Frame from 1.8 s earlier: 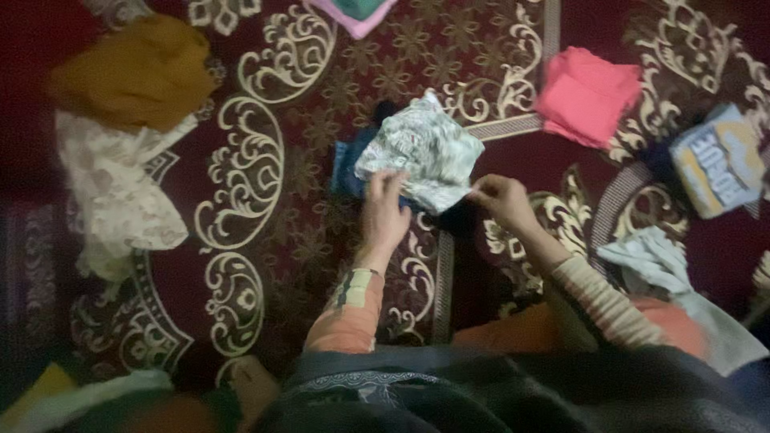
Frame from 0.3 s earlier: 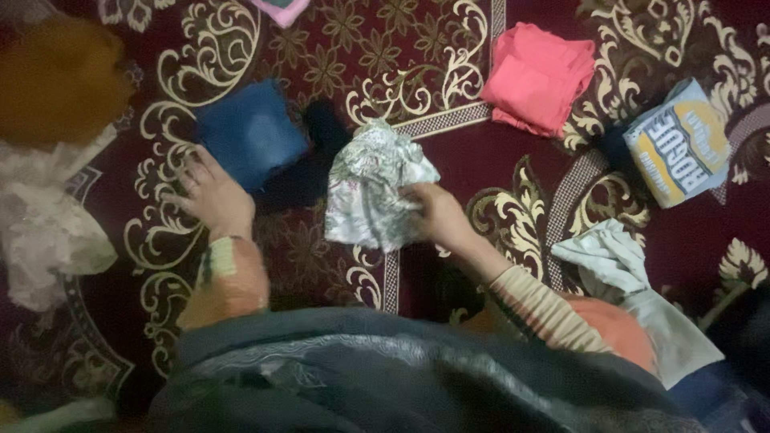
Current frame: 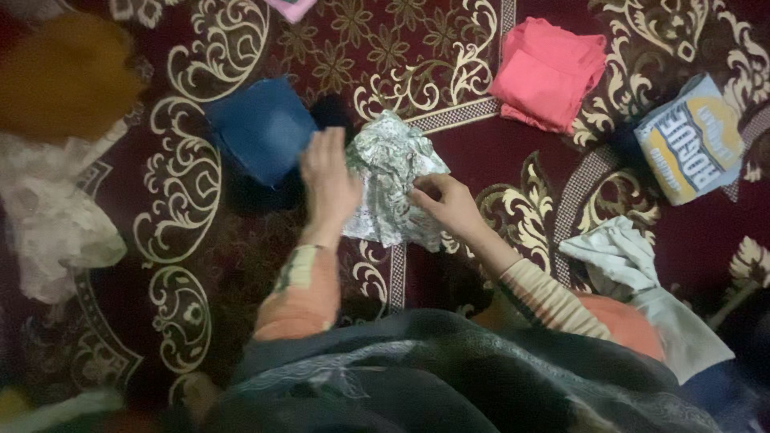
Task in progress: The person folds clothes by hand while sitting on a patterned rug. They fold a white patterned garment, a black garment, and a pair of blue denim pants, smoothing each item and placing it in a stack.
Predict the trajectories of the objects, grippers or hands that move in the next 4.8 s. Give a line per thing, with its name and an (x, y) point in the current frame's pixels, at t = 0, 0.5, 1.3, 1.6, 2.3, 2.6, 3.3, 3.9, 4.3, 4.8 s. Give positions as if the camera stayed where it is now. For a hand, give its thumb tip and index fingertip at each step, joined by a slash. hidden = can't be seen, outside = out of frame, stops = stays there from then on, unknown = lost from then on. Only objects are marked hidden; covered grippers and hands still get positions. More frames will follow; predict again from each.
white floral patterned garment: (392, 180) (380, 177) (385, 185) (390, 186) (396, 174) (410, 169) (358, 137) (375, 151) (389, 186) (357, 192)
left hand: (344, 173)/(330, 127) (390, 166)/(387, 162) (372, 171)/(360, 134) (357, 158)/(359, 138) (340, 180)/(337, 160) (394, 194)/(391, 186) (317, 131)/(347, 110) (286, 174)/(295, 173) (313, 186)/(322, 192) (285, 179)/(293, 174)
right hand: (413, 198)/(417, 185) (418, 165)/(421, 158) (419, 152)/(410, 146) (414, 141)/(415, 121) (476, 100)/(468, 131) (463, 109)/(449, 84) (401, 219)/(407, 171) (471, 141)/(467, 132) (438, 171)/(430, 166) (360, 165)/(354, 160)

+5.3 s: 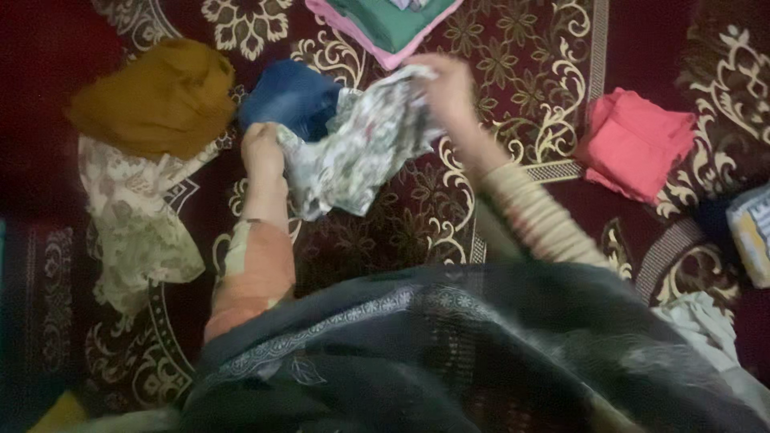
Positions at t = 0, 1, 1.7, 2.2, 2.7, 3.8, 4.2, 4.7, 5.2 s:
white floral patterned garment: (359, 147) (436, 158) (438, 155) (436, 156) (420, 152) (428, 141) (423, 154) (427, 154) (428, 163)
blue denim pants bundled with black garment: (291, 101) (246, 86) stops
left hand: (271, 122)/(279, 122) (358, 136)/(372, 137) (366, 220)/(363, 228) (349, 229)/(347, 229) (441, 222)/(428, 200) (340, 210)/(350, 197) (338, 206)/(353, 200) (341, 213)/(344, 194) (355, 218)/(342, 210)
right hand: (418, 82)/(406, 67) (529, 154)/(523, 143) (517, 224)/(505, 214) (532, 222)/(519, 215) (508, 183)/(507, 182) (466, 194)/(455, 179) (376, 263)/(355, 249) (393, 174)/(391, 176) (397, 177)/(395, 182)

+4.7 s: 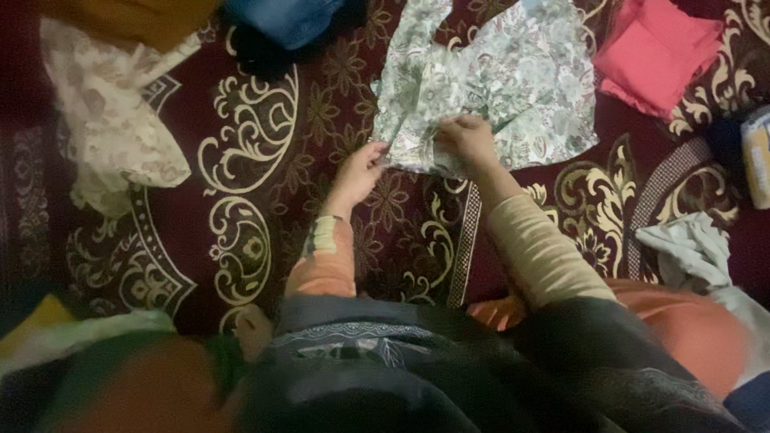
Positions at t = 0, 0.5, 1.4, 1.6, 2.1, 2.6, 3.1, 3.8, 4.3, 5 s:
white floral patterned garment: (481, 94) (482, 105) (482, 96) (476, 92) (468, 96) (475, 108) (464, 108) (460, 108) (461, 109) (459, 125)
left hand: (383, 165)/(385, 143) (399, 170)/(382, 162) (388, 161)/(374, 166) (385, 161)/(371, 166) (383, 168)/(369, 157) (377, 166)/(362, 167) (369, 168)/(367, 162) (357, 144)/(354, 156) (487, 187)/(465, 147) (458, 76)/(444, 45)
right hand: (442, 119)/(438, 122) (445, 122)/(443, 128) (430, 100)/(435, 70) (415, 150)/(403, 128) (552, 125)/(570, 112) (578, 162)/(586, 171) (560, 145)/(572, 143) (526, 133)/(525, 131) (525, 142)/(515, 131) (511, 161)/(508, 146)

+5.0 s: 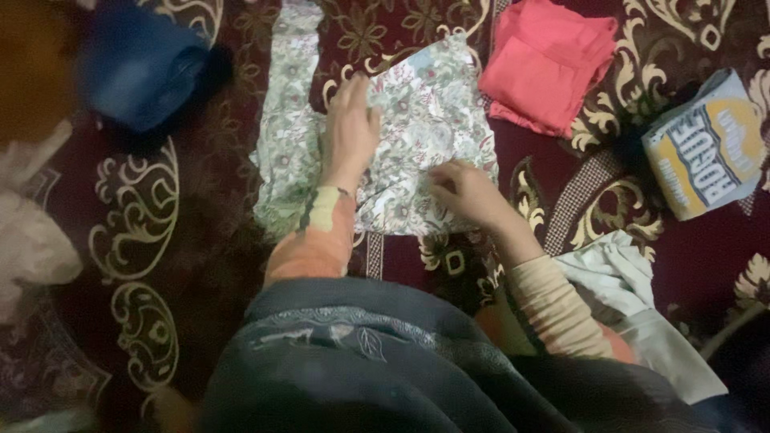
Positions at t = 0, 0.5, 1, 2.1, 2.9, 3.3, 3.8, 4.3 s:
white floral patterned garment: (383, 154) (377, 164) (377, 156) (392, 150) (392, 191) (377, 186) (396, 172) (384, 165)
left hand: (380, 106)/(364, 76) (398, 129)/(409, 109) (391, 164)/(405, 154) (414, 194)/(406, 148) (369, 206)/(354, 165) (357, 208)/(350, 175) (273, 156)/(297, 158) (277, 154)/(303, 153)
right hand: (432, 189)/(430, 174) (418, 188)/(415, 172) (463, 135)/(485, 128) (425, 182)/(417, 161) (372, 80)/(384, 86) (330, 47)/(331, 49) (328, 198)/(321, 183) (317, 194)/(301, 178)

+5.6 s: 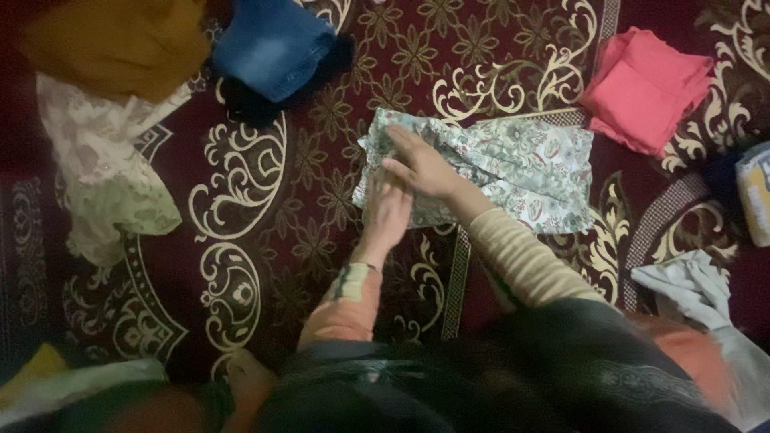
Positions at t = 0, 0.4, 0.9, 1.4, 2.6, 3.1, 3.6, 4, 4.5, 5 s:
white floral patterned garment: (479, 171) (461, 163) (446, 160) (444, 157) (481, 153) (475, 164) (477, 158) (470, 167) (464, 186) (474, 184)
left hand: (409, 194)/(404, 168) (378, 176)/(348, 160) (368, 173)/(351, 165) (375, 153)/(373, 122) (456, 218)/(433, 167) (435, 222)/(433, 200) (428, 218)/(429, 209) (410, 176)/(410, 160) (418, 139)/(422, 126) (425, 153)/(426, 143)
right hand: (383, 164)/(387, 126) (421, 202)/(420, 163) (419, 185)/(422, 152) (451, 143)/(446, 128) (529, 165)/(543, 151) (507, 176)/(517, 166) (524, 200)/(539, 185) (516, 155)/(538, 146) (515, 162)/(504, 144) (515, 150)/(509, 139)

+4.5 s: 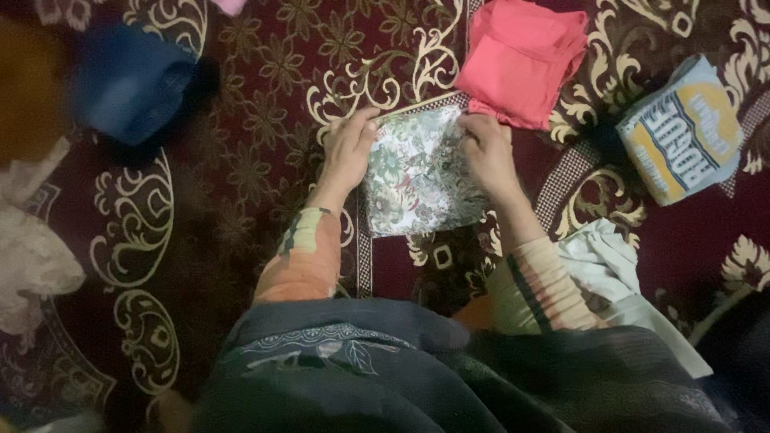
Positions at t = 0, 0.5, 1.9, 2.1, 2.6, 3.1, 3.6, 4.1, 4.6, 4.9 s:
white floral patterned garment: (421, 171) (430, 168) (431, 149) (437, 141) (436, 148) (415, 158) (404, 176) (397, 180) (501, 92) (511, 84)
left hand: (370, 124)/(374, 111) (379, 138)/(380, 128) (409, 170)/(391, 165) (411, 165)/(400, 157) (412, 174)/(408, 170) (323, 175)/(368, 160) (369, 177)/(350, 161) (373, 188)/(358, 166) (423, 124)/(386, 74) (432, 149)/(403, 109)
right hand: (468, 143)/(457, 126) (467, 131)/(461, 120) (462, 135)/(474, 107) (450, 168)/(446, 163) (444, 166)/(435, 163) (444, 169)/(432, 169) (435, 180)/(454, 152) (430, 175)/(430, 156) (532, 142)/(589, 113) (483, 147)/(509, 107)

